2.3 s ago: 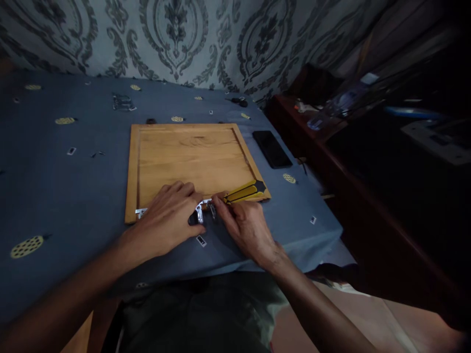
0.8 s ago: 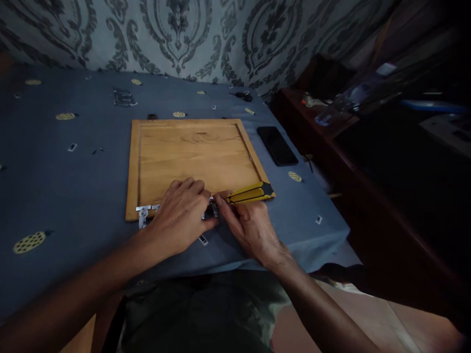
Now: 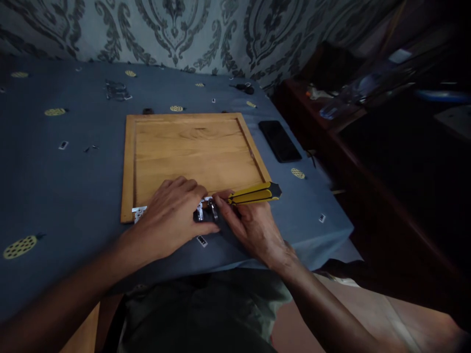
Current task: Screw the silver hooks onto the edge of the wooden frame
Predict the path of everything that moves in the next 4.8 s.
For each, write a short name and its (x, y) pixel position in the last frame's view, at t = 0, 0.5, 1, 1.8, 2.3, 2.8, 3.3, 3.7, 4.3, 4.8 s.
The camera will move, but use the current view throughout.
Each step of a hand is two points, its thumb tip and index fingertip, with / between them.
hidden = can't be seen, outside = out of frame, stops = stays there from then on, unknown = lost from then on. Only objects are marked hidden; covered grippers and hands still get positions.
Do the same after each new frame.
left hand: (214, 225)/(208, 201) (205, 225)/(199, 206) (202, 220)/(194, 210) (212, 219)/(207, 202) (213, 214)/(210, 203) (213, 216)/(206, 206) (214, 217)/(204, 208) stops
right hand: (216, 198)/(224, 221) (215, 198)/(223, 218) (215, 198)/(226, 221) (215, 198)/(225, 220) (214, 199)/(222, 218) (216, 207)/(221, 211) (264, 215)/(257, 212) (277, 214)/(259, 213) (272, 214)/(257, 214) (272, 214)/(256, 216)

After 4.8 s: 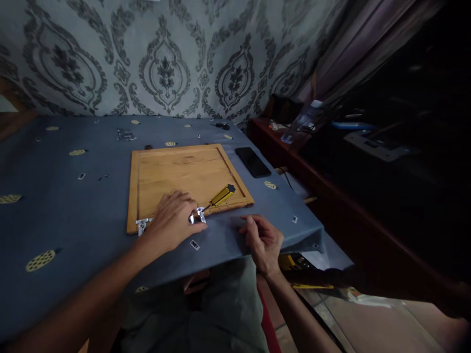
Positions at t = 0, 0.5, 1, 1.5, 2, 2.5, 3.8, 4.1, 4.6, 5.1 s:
yellow and black screwdriver: (219, 197) (219, 197) (219, 197) (215, 197) (213, 196) stops
right hand: (246, 215)/(238, 221) (247, 214)/(238, 218) (222, 198)/(223, 177) (215, 194)/(217, 188) (215, 194)/(213, 178) (214, 194)/(213, 185) (208, 188)/(213, 186) (209, 191)/(206, 183) (204, 193)/(208, 187) (205, 193)/(210, 188)

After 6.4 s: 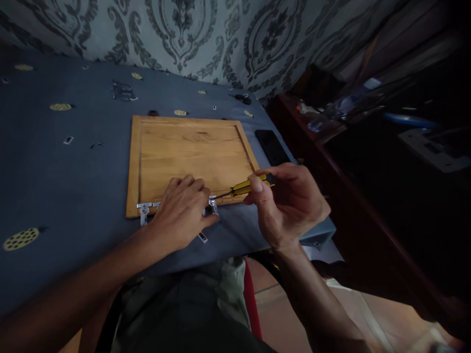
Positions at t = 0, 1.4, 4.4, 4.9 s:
yellow and black screwdriver: (242, 188) (243, 191) (272, 189) (265, 190)
right hand: (245, 179)/(253, 178) (248, 187)/(257, 177) (272, 188)/(273, 179) (266, 196)/(262, 186)

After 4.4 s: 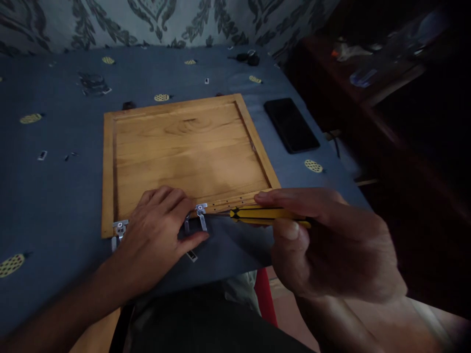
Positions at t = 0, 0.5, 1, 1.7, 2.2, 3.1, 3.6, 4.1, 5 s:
yellow and black screwdriver: (259, 216) (247, 217) (226, 223) (224, 224) (223, 224) (222, 230) (265, 222) (257, 224) (314, 264)
left hand: (200, 226)/(195, 213) (200, 226)/(196, 214) (200, 227)/(195, 216) (204, 224)/(193, 221) (204, 228)/(194, 218) (204, 230)/(194, 219) (202, 228)/(194, 218) (202, 227)/(193, 216) (117, 198)/(119, 198)
right hand: (262, 209)/(258, 200) (249, 227)/(240, 213) (241, 225)/(225, 221) (211, 222)/(154, 237) (220, 233)/(211, 208) (204, 241)/(195, 229) (266, 224)/(252, 210) (251, 232)/(237, 216) (319, 253)/(299, 245)

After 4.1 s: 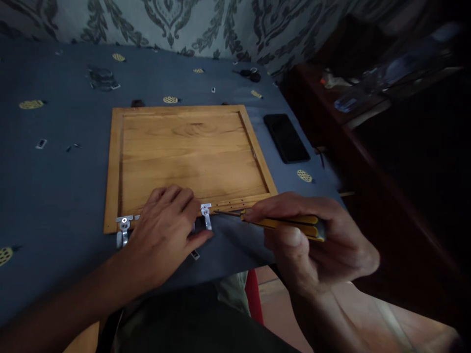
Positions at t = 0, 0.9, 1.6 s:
yellow and black screwdriver: (272, 221) (318, 257) (298, 268)
left hand: (205, 227)/(197, 215) (130, 192)/(128, 193) (192, 236)/(186, 210)
right hand: (268, 227)/(251, 213) (322, 248)/(304, 241) (287, 260)/(275, 258)

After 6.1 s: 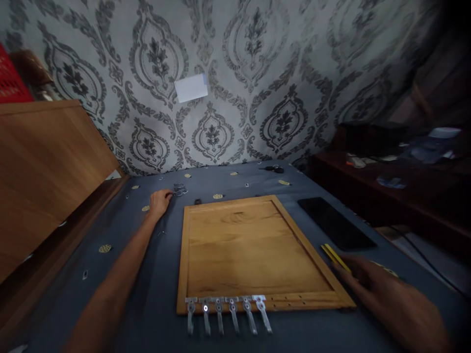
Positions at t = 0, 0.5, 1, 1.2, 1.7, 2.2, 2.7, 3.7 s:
yellow and black screwdriver: (339, 263) (339, 262) (339, 261) (338, 261) (340, 263) (351, 278) (374, 309) (374, 309)
silver metal hook: (178, 192) (175, 196) (172, 201) (174, 203) (173, 203) (180, 201) (264, 300) (282, 319)

